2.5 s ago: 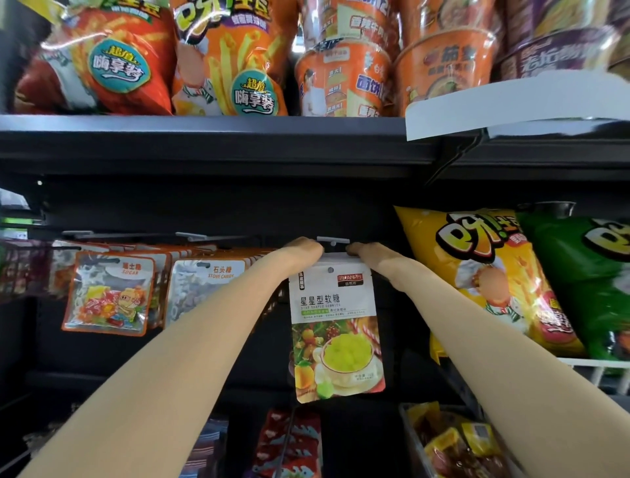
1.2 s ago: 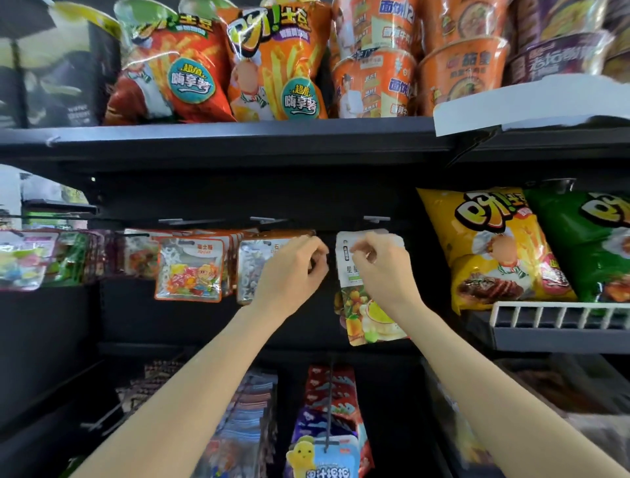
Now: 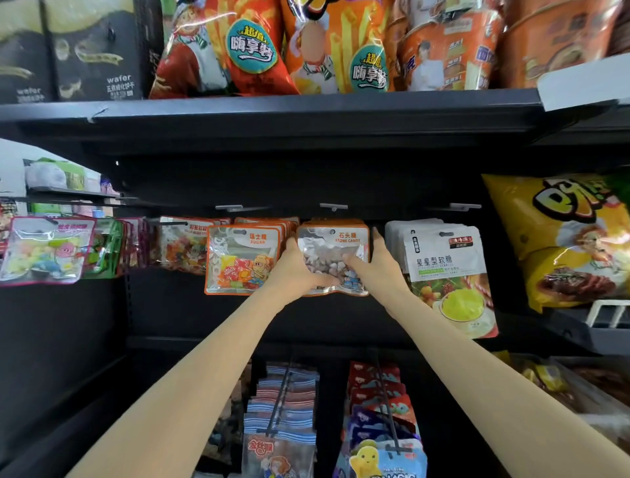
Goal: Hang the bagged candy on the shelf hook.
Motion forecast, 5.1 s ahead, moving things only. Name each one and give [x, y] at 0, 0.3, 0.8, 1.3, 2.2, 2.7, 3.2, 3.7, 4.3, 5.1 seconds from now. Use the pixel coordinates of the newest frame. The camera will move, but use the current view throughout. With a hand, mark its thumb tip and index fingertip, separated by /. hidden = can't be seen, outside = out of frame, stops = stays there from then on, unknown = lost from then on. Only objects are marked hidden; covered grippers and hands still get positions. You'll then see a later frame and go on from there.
brown-edged stone candy bag: [334, 259] [336, 261] [333, 262] [332, 264] [331, 263] [346, 263] stops
orange-edged Swiss candy bag: [242, 259] [242, 259] [242, 259] [242, 259] [242, 259] [245, 259] [245, 260] [245, 260] [250, 262] [259, 263]
left hand: [338, 282]/[306, 241] [340, 279]/[315, 209] [311, 233]/[314, 203] [319, 215]/[321, 222] [306, 225]/[314, 216] [260, 261]/[268, 226] [251, 271]/[258, 229] [234, 267]/[226, 219] [217, 213]/[229, 199] [243, 218]/[240, 232]
right hand: [345, 252]/[368, 228] [340, 247]/[356, 215] [358, 214]/[355, 211] [363, 226]/[357, 229] [350, 226]/[347, 224] [286, 253]/[287, 247] [304, 268]/[297, 239] [247, 260]/[260, 212] [240, 233]/[262, 214] [263, 217]/[270, 229]

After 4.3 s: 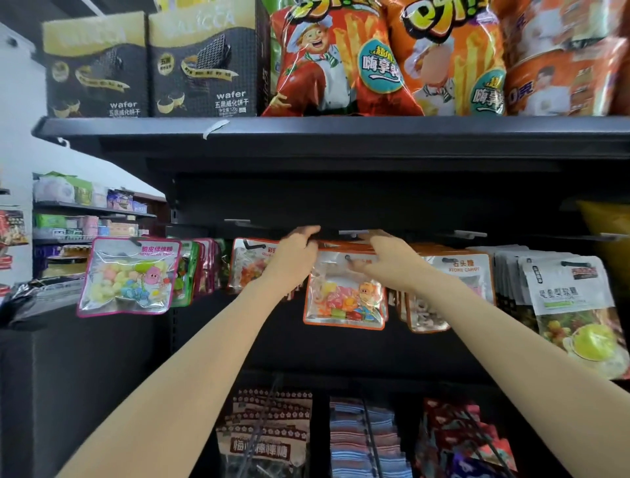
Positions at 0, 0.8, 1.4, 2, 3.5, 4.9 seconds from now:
red-edged mixed gummy bag: [253, 265] [253, 265] [253, 265] [253, 265] [253, 265] [266, 268]
left hand: [314, 237]/[321, 221] [331, 242]/[328, 257] [322, 231]/[322, 240] [337, 237]/[338, 250] [346, 288]/[335, 237] [258, 272]/[245, 261]
right hand: [345, 259]/[357, 238] [361, 242]/[362, 254] [361, 241]/[366, 244] [351, 245]/[354, 249] [346, 278]/[346, 243] [252, 262]/[276, 242]

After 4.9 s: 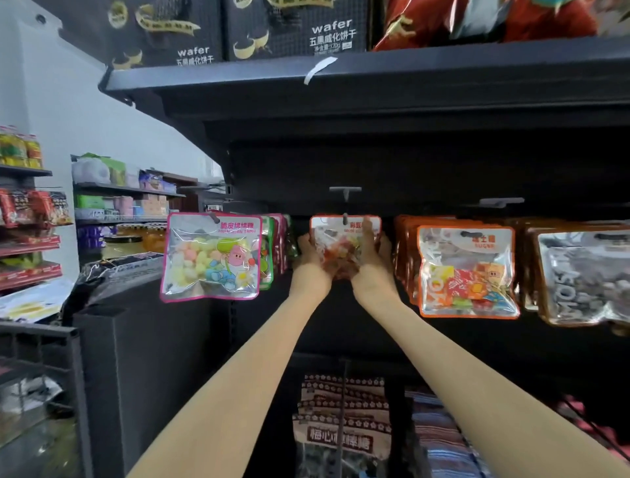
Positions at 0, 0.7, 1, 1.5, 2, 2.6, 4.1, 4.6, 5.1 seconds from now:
pink-edged pastel candy bag: [212, 256] [212, 256] [212, 256] [212, 256] [221, 255] [225, 257] [230, 260] [227, 258] [194, 257]
left hand: [338, 251]/[319, 239] [337, 262]/[332, 199] [338, 264]/[333, 203] [329, 254]/[327, 224] [231, 271]/[212, 245] [218, 281]/[209, 217] [212, 203]/[225, 219] [203, 195]/[214, 198] [168, 232]/[167, 224]
right hand: [338, 239]/[360, 217] [346, 261]/[356, 201] [346, 262]/[355, 205] [350, 267]/[350, 219] [285, 275]/[284, 232] [230, 271]/[237, 213] [238, 201]/[245, 214] [235, 201]/[239, 209] [203, 242]/[194, 238]

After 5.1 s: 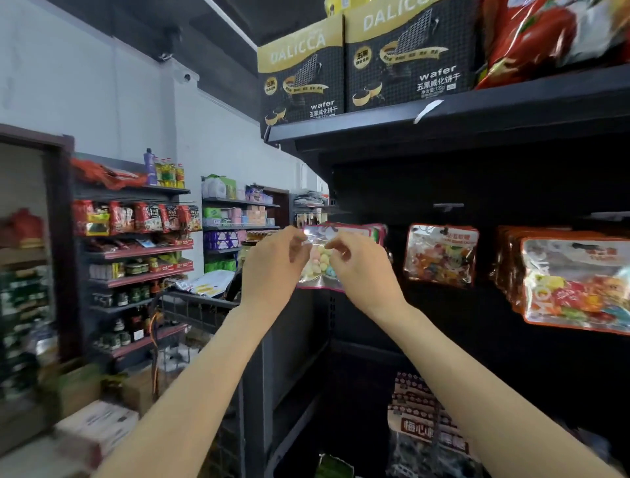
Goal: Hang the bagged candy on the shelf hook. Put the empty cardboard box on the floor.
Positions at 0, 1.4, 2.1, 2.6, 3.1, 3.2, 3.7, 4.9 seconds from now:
left hand: [308, 240]/[305, 234] outside outside outside outside outside outside outside
right hand: [333, 247]/[324, 245] outside outside outside outside outside outside outside

